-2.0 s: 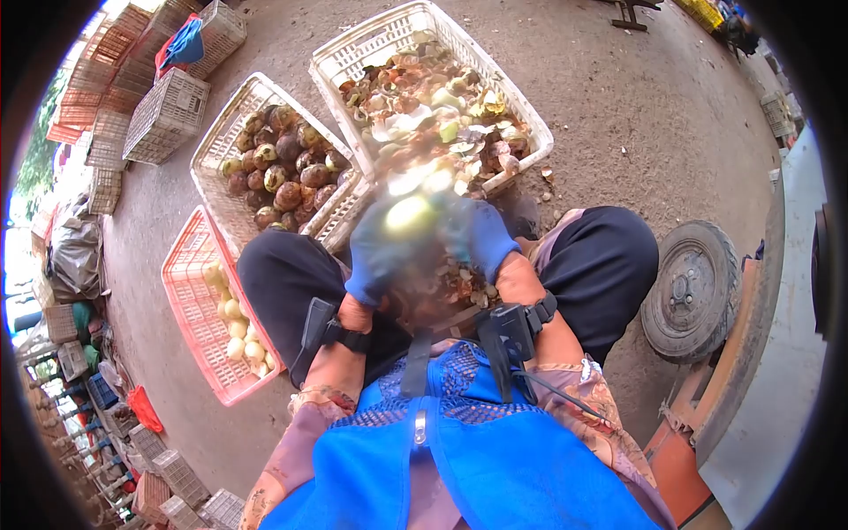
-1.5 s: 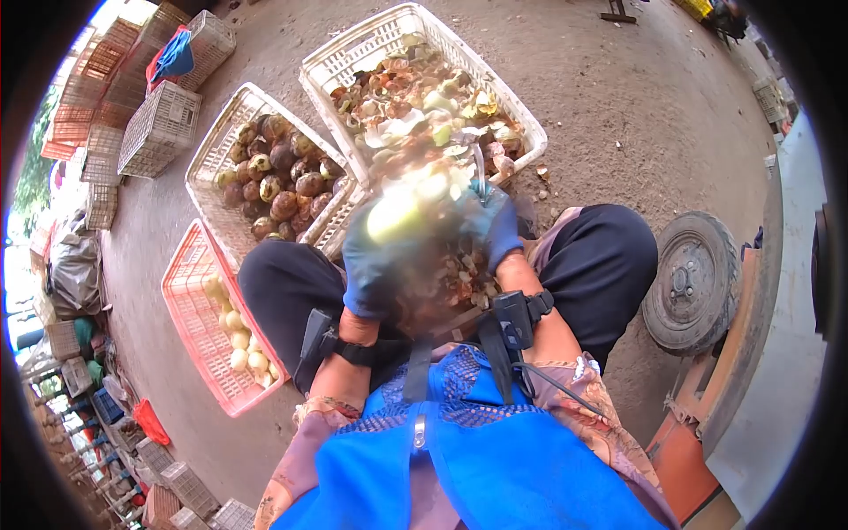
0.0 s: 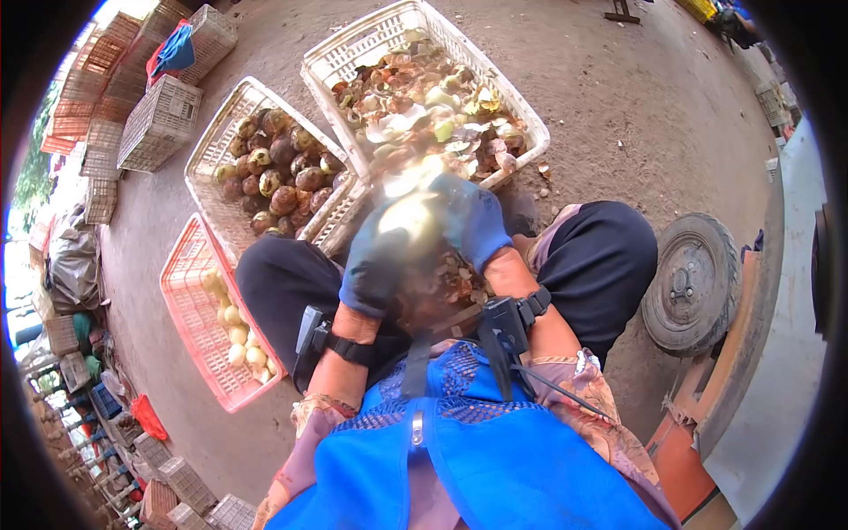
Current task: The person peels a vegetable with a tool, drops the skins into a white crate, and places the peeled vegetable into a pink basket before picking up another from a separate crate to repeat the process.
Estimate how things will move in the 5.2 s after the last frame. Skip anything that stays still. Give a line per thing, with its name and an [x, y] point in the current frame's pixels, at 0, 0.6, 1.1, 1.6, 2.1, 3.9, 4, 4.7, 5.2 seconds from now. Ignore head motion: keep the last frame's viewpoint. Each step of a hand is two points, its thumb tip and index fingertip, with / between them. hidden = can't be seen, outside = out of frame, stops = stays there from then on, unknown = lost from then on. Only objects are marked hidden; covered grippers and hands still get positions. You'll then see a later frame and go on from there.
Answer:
pale yellow onion: [407, 220] [418, 238] [392, 221] [203, 258] hidden hidden hidden hidden hidden
small peeling knife: [450, 196] [451, 181] [455, 210] [460, 237] [429, 218] [407, 241] [405, 244] hidden hidden
left hand: [407, 238]/[403, 204] [424, 249]/[425, 224] [404, 234]/[393, 213] [187, 282]/[191, 254] [232, 216]/[238, 208] [358, 209]/[377, 201] [371, 212]/[379, 205] [366, 216]/[360, 197] [381, 196]/[374, 183]
right hand: [432, 202]/[437, 195] [442, 179]/[444, 160] [409, 236]/[412, 216] [436, 214]/[436, 202] [419, 220]/[411, 207] [411, 242]/[409, 228] [407, 248]/[406, 236] [401, 248]/[409, 237] [413, 232]/[418, 220]

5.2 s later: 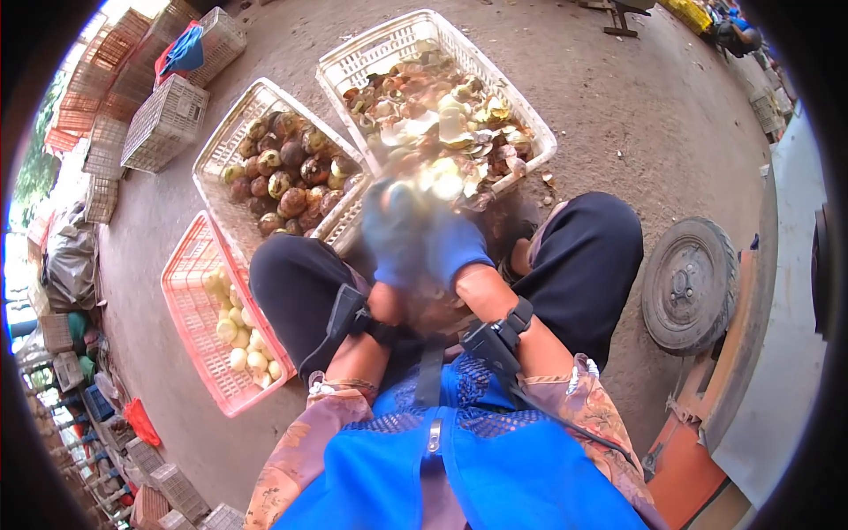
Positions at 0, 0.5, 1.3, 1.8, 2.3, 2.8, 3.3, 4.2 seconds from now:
brown-skinned onion with white flesh: [404, 207] [429, 185] [431, 199] [417, 196] [406, 195] [410, 206] [426, 199] [430, 189]
small peeling knife: hidden hidden [497, 164] [459, 192] [438, 216] hidden hidden [473, 173]
left hand: [404, 190]/[396, 178] [437, 190]/[436, 175] [452, 225]/[455, 197] [450, 214]/[441, 186] [387, 177]/[406, 174] [395, 184]/[408, 183] [437, 179]/[438, 188] [435, 188]/[441, 175]
right hand: [429, 229]/[434, 218] [450, 197]/[453, 196] [468, 184]/[458, 198] [445, 204]/[446, 171] [447, 217]/[444, 198] [444, 237]/[443, 226] [453, 223]/[452, 213] [448, 201]/[447, 197]

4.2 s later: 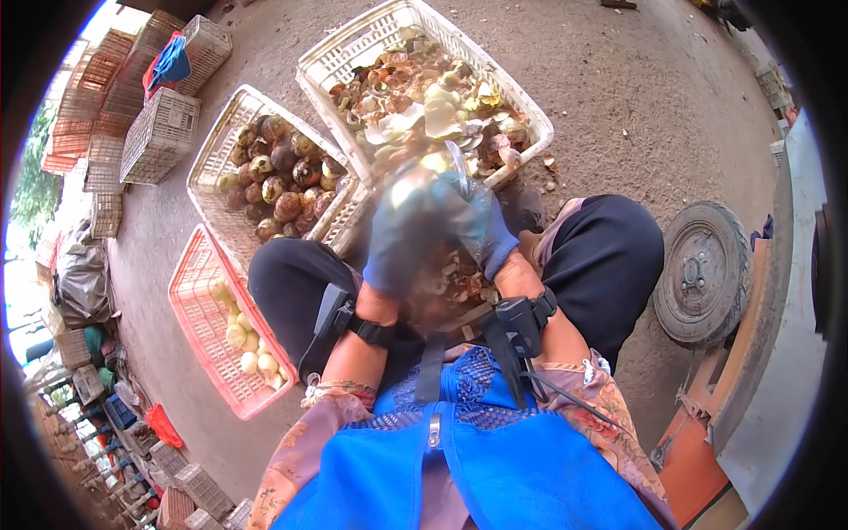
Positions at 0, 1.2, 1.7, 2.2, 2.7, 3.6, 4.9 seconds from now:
brown-skinned onion with white flesh: [412, 195] [407, 203] [399, 197] [408, 198] [418, 195] [431, 206] [429, 205]
small peeling knife: [460, 172] [447, 225] [457, 209] [466, 194] [475, 179] hidden hidden
left hand: [413, 197]/[422, 180] [431, 212]/[405, 188] [420, 203]/[398, 188] [430, 207]/[406, 188] [443, 219]/[429, 189] [439, 233]/[426, 202] [446, 218]/[428, 187]
right hand: [434, 204]/[433, 199] [445, 236]/[434, 230] [451, 231]/[450, 219] [457, 224]/[454, 207] [451, 200]/[444, 195] [449, 208]/[447, 195] [447, 197]/[448, 191]

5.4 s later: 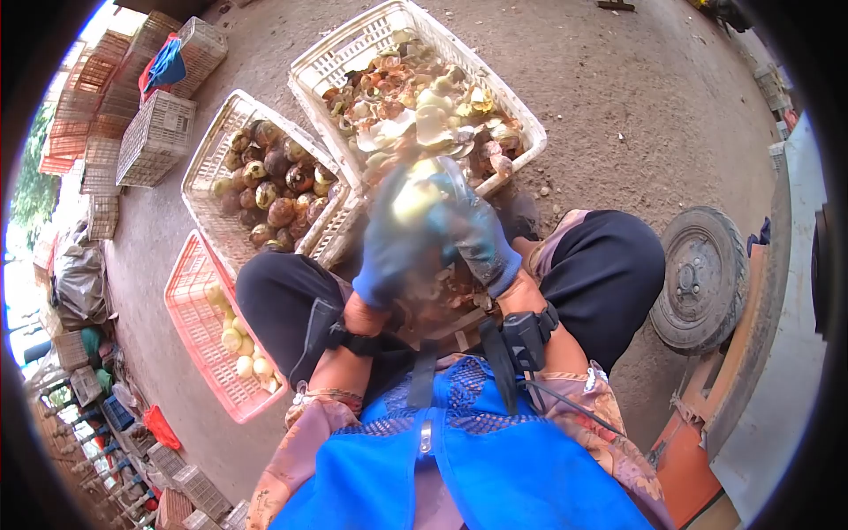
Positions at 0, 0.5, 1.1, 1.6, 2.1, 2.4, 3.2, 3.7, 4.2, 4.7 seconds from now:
brown-skinned onion with white flesh: [417, 201] [399, 206] [402, 218] [403, 214] [410, 212] [403, 217] [408, 230] hidden hidden hidden
small peeling knife: [453, 183] hidden hidden hidden [443, 183] [452, 175] [472, 158] [439, 179] [433, 207] [421, 206]
left hand: [431, 229]/[409, 179] [405, 227]/[406, 198] [420, 240]/[422, 219] [409, 232]/[415, 200] [428, 233]/[426, 212] [429, 231]/[424, 206] [414, 241]/[414, 209] [188, 336]/[190, 331] [309, 209]/[307, 185] [346, 198]/[341, 179]
right hand: [434, 226]/[426, 211] [413, 239]/[416, 198] [414, 241]/[425, 210] [423, 220]/[421, 191] [429, 204]/[430, 187] [424, 215]/[424, 193] [444, 166]/[466, 124] [447, 197]/[438, 166] [442, 219]/[430, 194] [437, 221]/[423, 192]

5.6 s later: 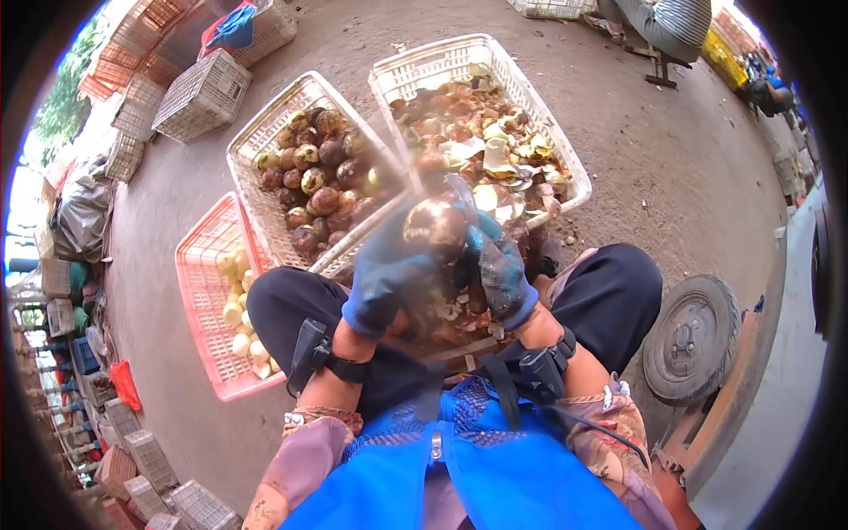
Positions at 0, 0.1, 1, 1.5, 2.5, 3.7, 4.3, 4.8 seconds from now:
dark reddish-brown onion: [435, 227] [433, 225] [421, 247] [430, 250] [462, 204] [469, 205] [448, 218] [459, 217]
small peeling knife: [465, 207] [468, 210] [454, 245] [458, 260] [509, 185] [499, 227] [478, 255] hidden
left hand: [429, 260]/[419, 205] [434, 257]/[426, 209] [409, 240]/[421, 229] [431, 237]/[428, 221] [456, 218]/[450, 185] [458, 210]/[485, 207] [423, 197]/[446, 194] [461, 213]/[460, 203]
right hand: [471, 232]/[458, 205] [473, 233]/[457, 211] [475, 260]/[465, 238] [467, 271]/[457, 251] [491, 213]/[486, 208] [489, 242]/[499, 203] [470, 255]/[474, 244] [458, 248]/[462, 254]

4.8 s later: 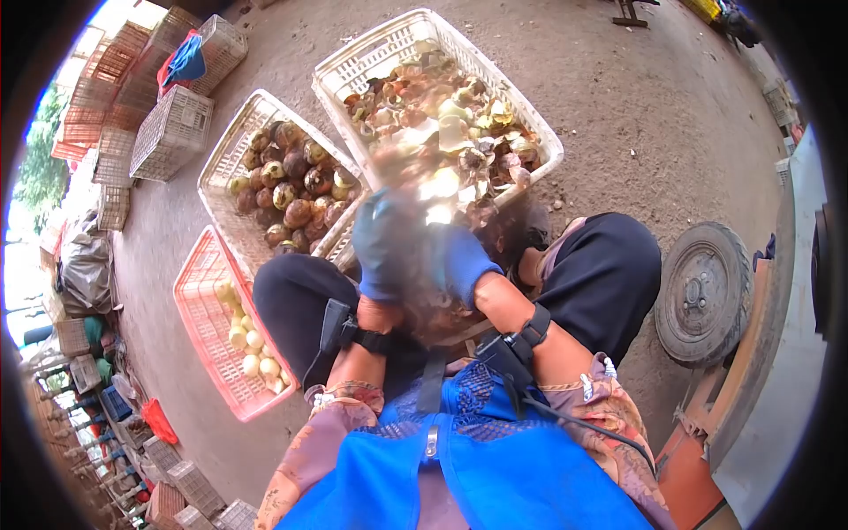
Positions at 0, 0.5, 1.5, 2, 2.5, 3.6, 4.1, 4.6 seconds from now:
dark reddish-brown onion: [407, 215] [406, 224] [413, 219] [421, 215] [427, 214] [444, 175] [436, 183] [409, 209]
small peeling knife: hidden hidden hidden hidden hidden [474, 174] [471, 178] [437, 211]
left hand: [407, 211]/[407, 200] [403, 214]/[402, 201] [397, 199]/[404, 193] [415, 201]/[421, 205] [434, 218]/[432, 200] [434, 175]/[439, 163] [432, 190]/[426, 151] [399, 214]/[409, 199]
right hand: [418, 244]/[426, 248] [429, 253]/[436, 239] [428, 241]/[437, 234] [433, 246]/[438, 237] [446, 234]/[447, 230] [458, 187]/[463, 172] [435, 233]/[440, 174] [435, 228]/[435, 197]

